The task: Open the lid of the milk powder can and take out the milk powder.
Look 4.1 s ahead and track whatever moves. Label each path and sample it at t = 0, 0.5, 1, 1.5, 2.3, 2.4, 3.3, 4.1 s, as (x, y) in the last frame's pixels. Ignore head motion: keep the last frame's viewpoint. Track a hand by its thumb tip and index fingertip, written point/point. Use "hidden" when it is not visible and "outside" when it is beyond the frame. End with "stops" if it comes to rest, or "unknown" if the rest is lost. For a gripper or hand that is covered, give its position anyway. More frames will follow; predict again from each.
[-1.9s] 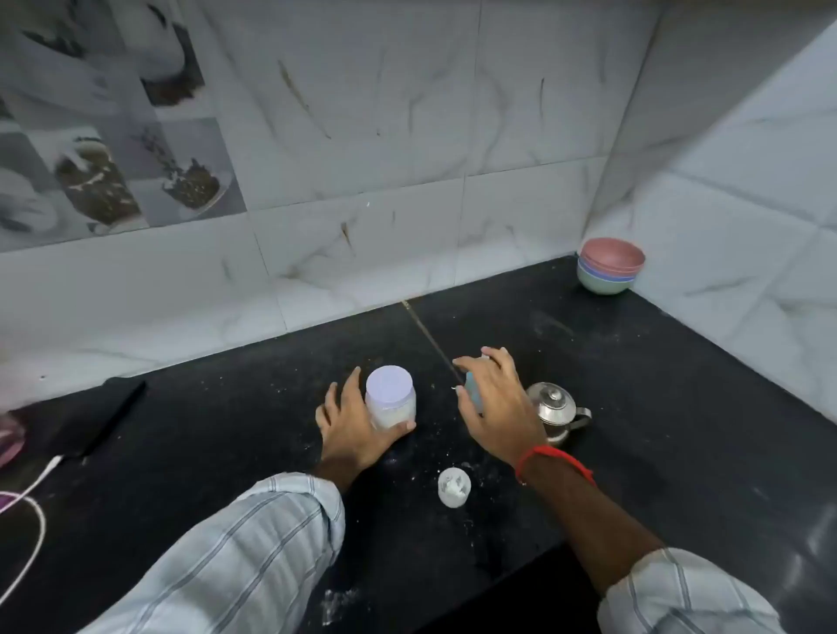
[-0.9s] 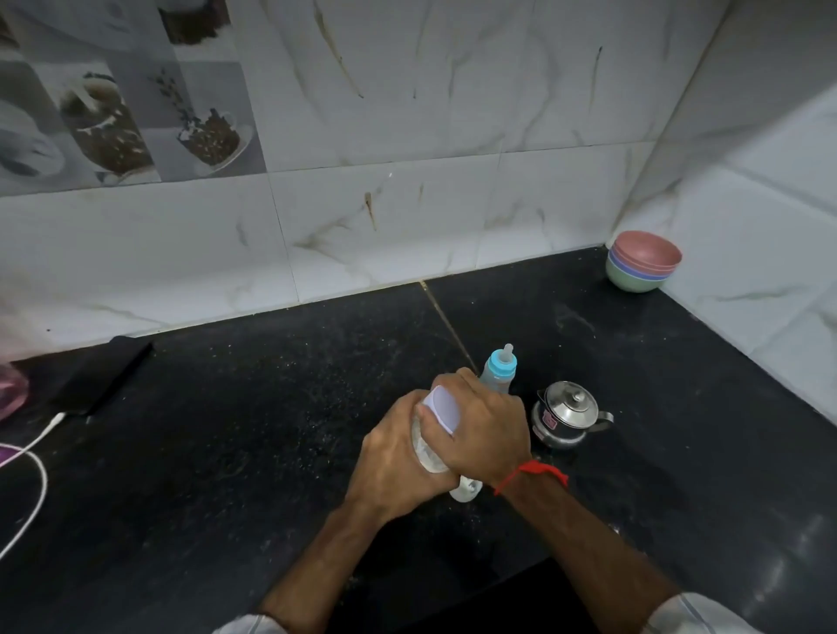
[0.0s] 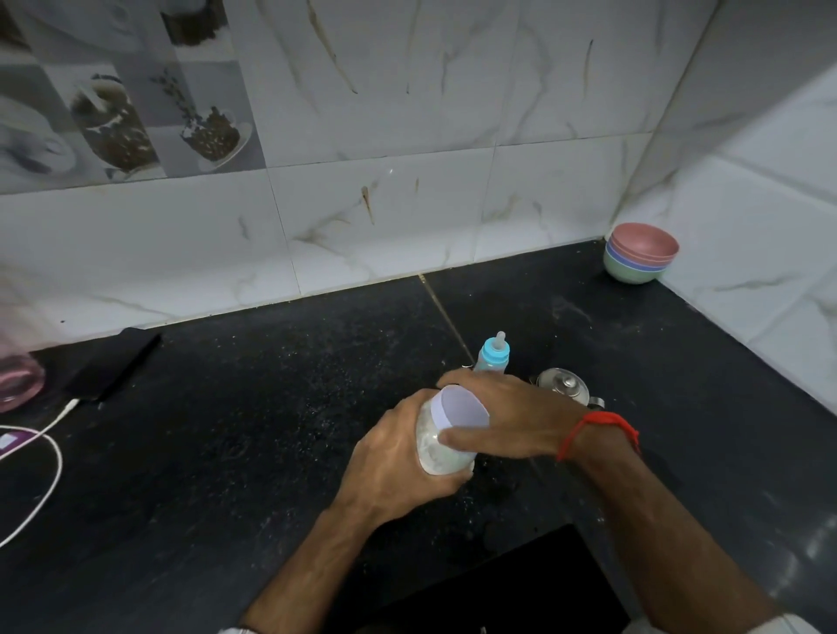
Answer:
clear milk powder jar: (443, 439) (441, 440) (402, 427) (430, 460) (435, 462) (437, 462) (405, 443) (400, 438)
lilac jar lid: (462, 409) (474, 523) hidden hidden hidden hidden hidden hidden
small pale measuring scoop: hidden (460, 421) (418, 404) (450, 451) hidden hidden (474, 424) (469, 468)
left hand: (475, 475)/(441, 388) (475, 490)/(441, 398) (438, 466)/(392, 385) (459, 505)/(423, 412) (466, 510)/(423, 413) (467, 510)/(423, 412) (437, 481)/(389, 403) (432, 475)/(383, 398)
right hand: (440, 438)/(434, 389) (429, 462)/(416, 394) (553, 446)/(551, 432) (443, 431)/(433, 419) (443, 458)/(452, 450) (445, 453)/(458, 451) (492, 420)/(500, 431) (482, 468)/(489, 474)

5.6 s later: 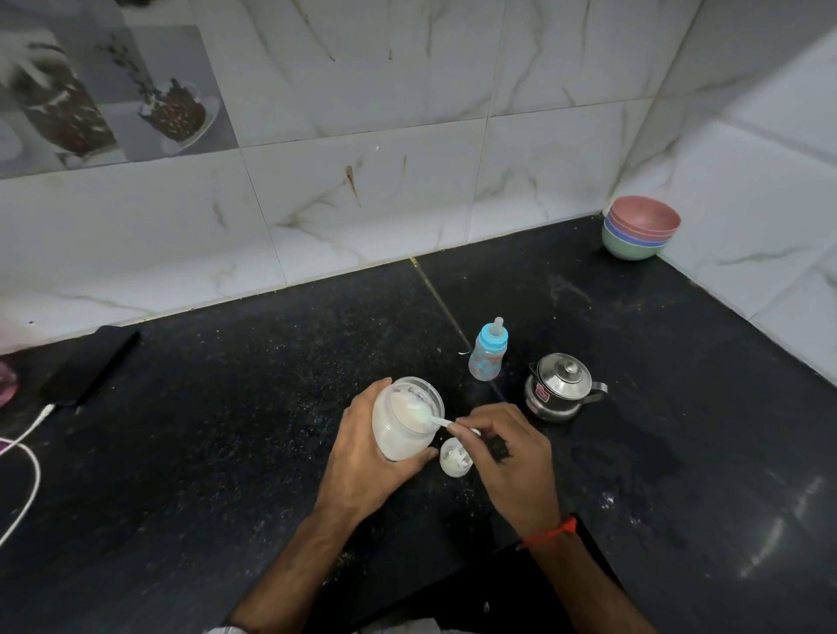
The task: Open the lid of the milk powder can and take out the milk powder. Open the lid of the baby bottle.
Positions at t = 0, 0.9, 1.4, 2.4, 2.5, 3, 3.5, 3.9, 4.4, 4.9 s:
clear milk powder jar: (407, 420) (435, 417) (415, 376) (426, 402) stops
small pale measuring scoop: (432, 418) (434, 408) (410, 376) (413, 371) (413, 371) (413, 371) (413, 371) (413, 371) (413, 371) hidden
small clear bottle cap: (455, 457) (455, 457) (455, 457) (455, 457) (455, 457) (455, 457) (459, 415) stops
baby bottle: (487, 361) (487, 361) (487, 361) (487, 361) (487, 361) (487, 361) (487, 361) (486, 362) (471, 349) (472, 360)
blue bottle ring with teat: (494, 335) (494, 335) (494, 335) (494, 335) (494, 335) (494, 335) (494, 335) (492, 334) (483, 316) (492, 330)
left hand: (437, 460)/(389, 379) (447, 459)/(402, 385) (428, 406)/(386, 358) (450, 411)/(391, 346) (447, 411)/(392, 349) (483, 483)/(452, 412) (472, 432)/(452, 390) (488, 434)/(442, 367) (499, 355)/(469, 333) (494, 383)/(481, 358)
right hand: (454, 425)/(460, 425) (445, 408)/(452, 406) (509, 384)/(509, 379) (532, 388)/(563, 347) (533, 388)/(560, 352) (535, 388)/(557, 356) (495, 350)/(515, 311) (489, 348)/(501, 318) (472, 333)/(483, 307) (460, 340)/(477, 330)

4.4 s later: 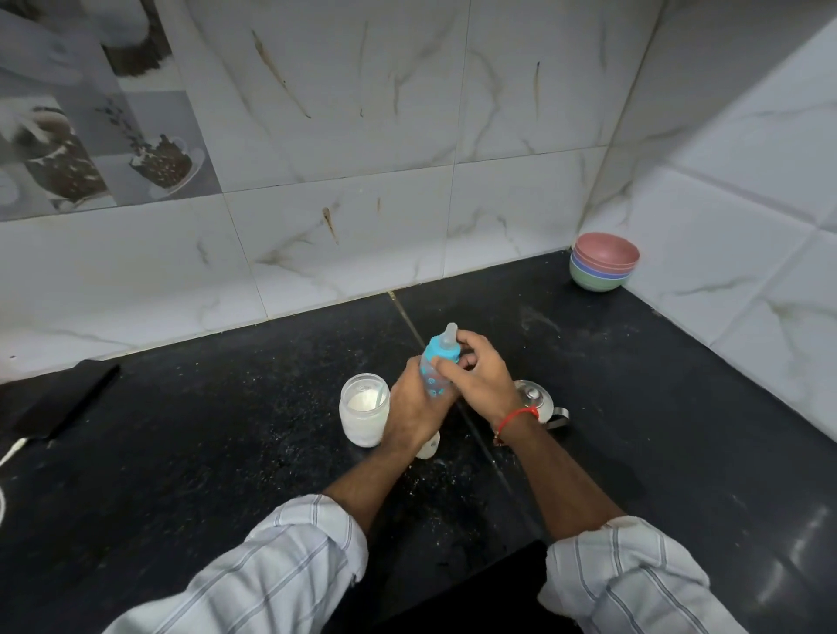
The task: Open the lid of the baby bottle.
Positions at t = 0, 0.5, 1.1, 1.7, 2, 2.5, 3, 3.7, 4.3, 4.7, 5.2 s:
small clear bottle cap: (429, 446) (429, 446) (429, 446) (429, 446) (429, 446) (429, 446) (429, 446) (429, 446) (426, 436) (460, 366) (462, 367)
baby bottle: (435, 376) (435, 387) (434, 383) (405, 368) (402, 377) (403, 378) (406, 384) (405, 401) (392, 397) (415, 400) (428, 403)
blue bottle ring with teat: (445, 345) (448, 358) (443, 353) (470, 365) (459, 395) (459, 405) (438, 469) (434, 481) (433, 488) stops
left hand: (461, 382)/(434, 362) (452, 408)/(443, 385) (451, 397)/(438, 367) (424, 380)/(405, 365) (420, 389)/(402, 379) (423, 390)/(401, 377) (429, 395)/(405, 374) (430, 412)/(411, 378) (415, 408)/(392, 370) (438, 415)/(416, 377) (454, 419)/(427, 382)
right hand: (434, 361)/(444, 337) (417, 367)/(435, 358) (426, 370)/(430, 320) (448, 364)/(459, 366) (446, 394)/(457, 380) (447, 399)/(460, 407) (418, 469)/(435, 454) (410, 489)/(437, 455) (414, 450)/(425, 420) (449, 387)/(457, 346) (466, 364)/(462, 341)

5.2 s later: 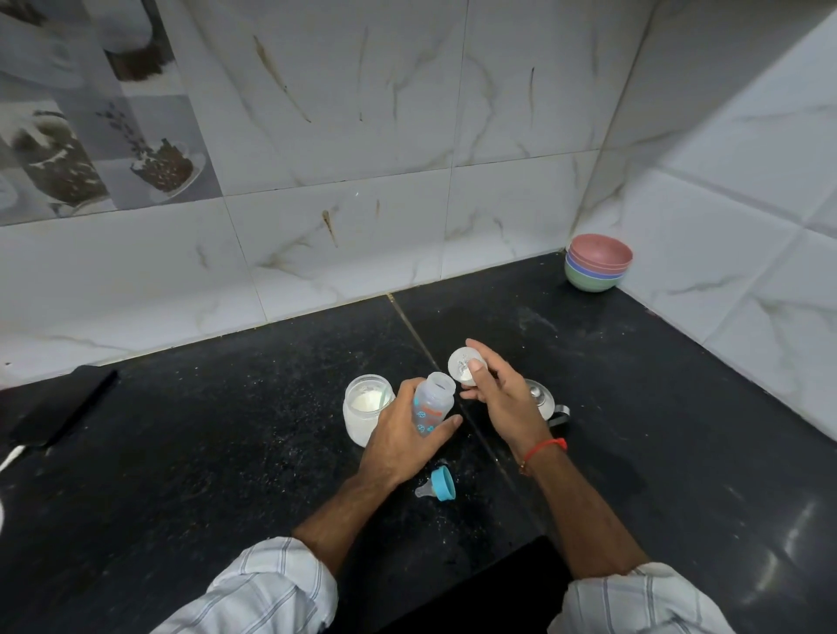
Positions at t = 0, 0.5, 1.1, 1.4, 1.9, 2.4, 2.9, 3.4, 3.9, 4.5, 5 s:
small clear bottle cap: (466, 366) (460, 370) (463, 375) (464, 373) (461, 374) (467, 362) (460, 365) (463, 357) (464, 353) (466, 377) (450, 417)
baby bottle: (433, 403) (442, 413) (448, 416) (449, 414) (447, 415) (448, 406) (449, 408) (450, 402) (450, 398) (428, 390) (424, 391)
left hand: (459, 417)/(432, 382) (465, 420)/(445, 392) (471, 421)/(450, 391) (471, 419)/(450, 388) (469, 420)/(449, 391) (469, 415)/(448, 388) (472, 411)/(452, 386) (473, 402)/(455, 375) (473, 403)/(455, 378) (450, 396)/(427, 371) (444, 396)/(423, 373)
right hand: (471, 363)/(466, 341) (460, 390)/(448, 360) (467, 394)/(460, 355) (472, 391)/(462, 360) (466, 395)/(462, 347) (479, 384)/(467, 355) (475, 385)/(457, 363) (481, 376)/(459, 353) (475, 373)/(467, 345) (449, 380)/(463, 373) (433, 425)/(449, 420)

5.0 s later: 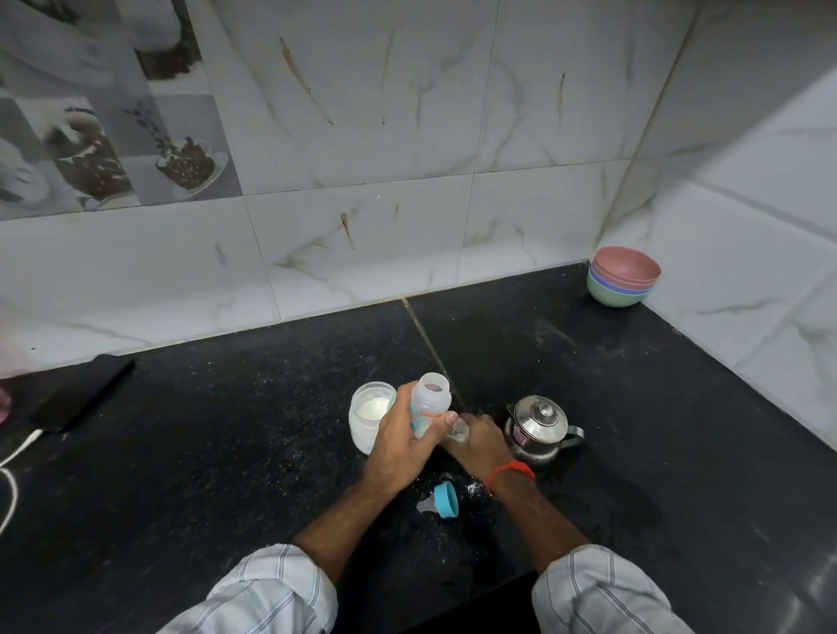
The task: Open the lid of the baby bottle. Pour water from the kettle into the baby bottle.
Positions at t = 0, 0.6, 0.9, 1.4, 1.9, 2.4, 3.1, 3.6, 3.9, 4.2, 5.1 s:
baby bottle: (430, 404) (443, 407) (447, 406) (447, 408) (451, 406) (444, 390) (450, 377) (445, 380) (446, 380) (451, 380) (448, 390)
small steel kettle: (539, 429) (539, 429) (560, 434) (584, 420) (578, 376) (515, 361) (478, 339) (470, 342) (472, 341) (480, 341) (494, 330)
left hand: (451, 411)/(431, 385) (463, 414)/(442, 391) (470, 415)/(446, 388) (471, 418)/(447, 391) (476, 415)/(453, 388) (470, 399)/(445, 371) (477, 383)/(450, 352) (471, 389)/(444, 357) (473, 388)/(445, 356) (477, 390)/(448, 358) (473, 401)/(449, 369)
right hand: (439, 438)/(457, 433) (533, 410)/(556, 400) (563, 416)/(564, 448) (570, 393)/(579, 419) (532, 324)/(557, 344) (490, 304)/(519, 319) (455, 284)/(480, 285) (449, 289)/(473, 290) (449, 289)/(472, 290) (452, 288)/(476, 286) (463, 285)/(489, 284)

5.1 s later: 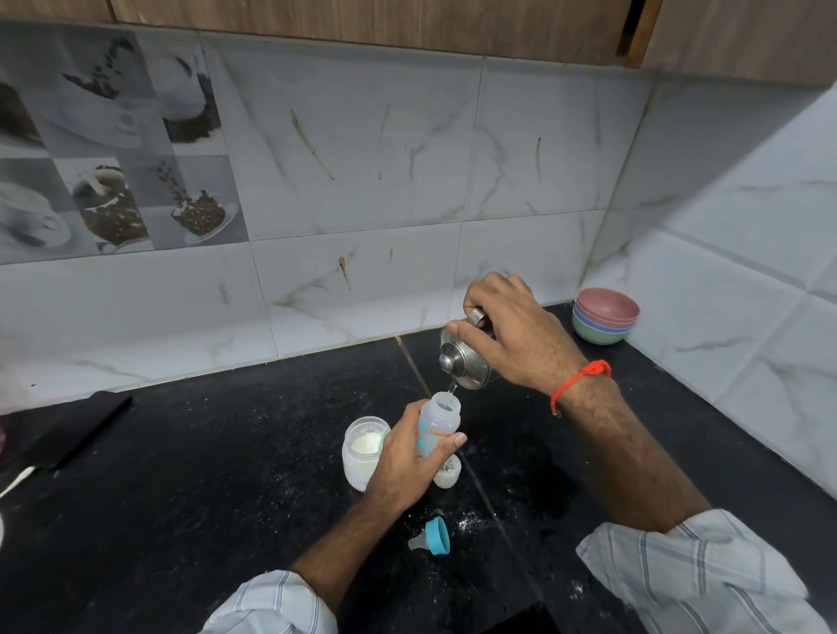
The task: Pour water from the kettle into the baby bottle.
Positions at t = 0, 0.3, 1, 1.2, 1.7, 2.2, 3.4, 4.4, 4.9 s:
small steel kettle: (464, 357) (465, 355) (468, 352) (469, 350) (467, 352) (466, 355) (460, 368) (471, 376) (528, 439)
right hand: (449, 323)/(472, 322) (451, 323)/(472, 321) (451, 322)/(471, 319) (451, 322)/(473, 318) (449, 325)/(469, 322) (446, 331)/(463, 324) (438, 355)/(454, 349) (458, 357)/(474, 358) (553, 417)/(565, 436)

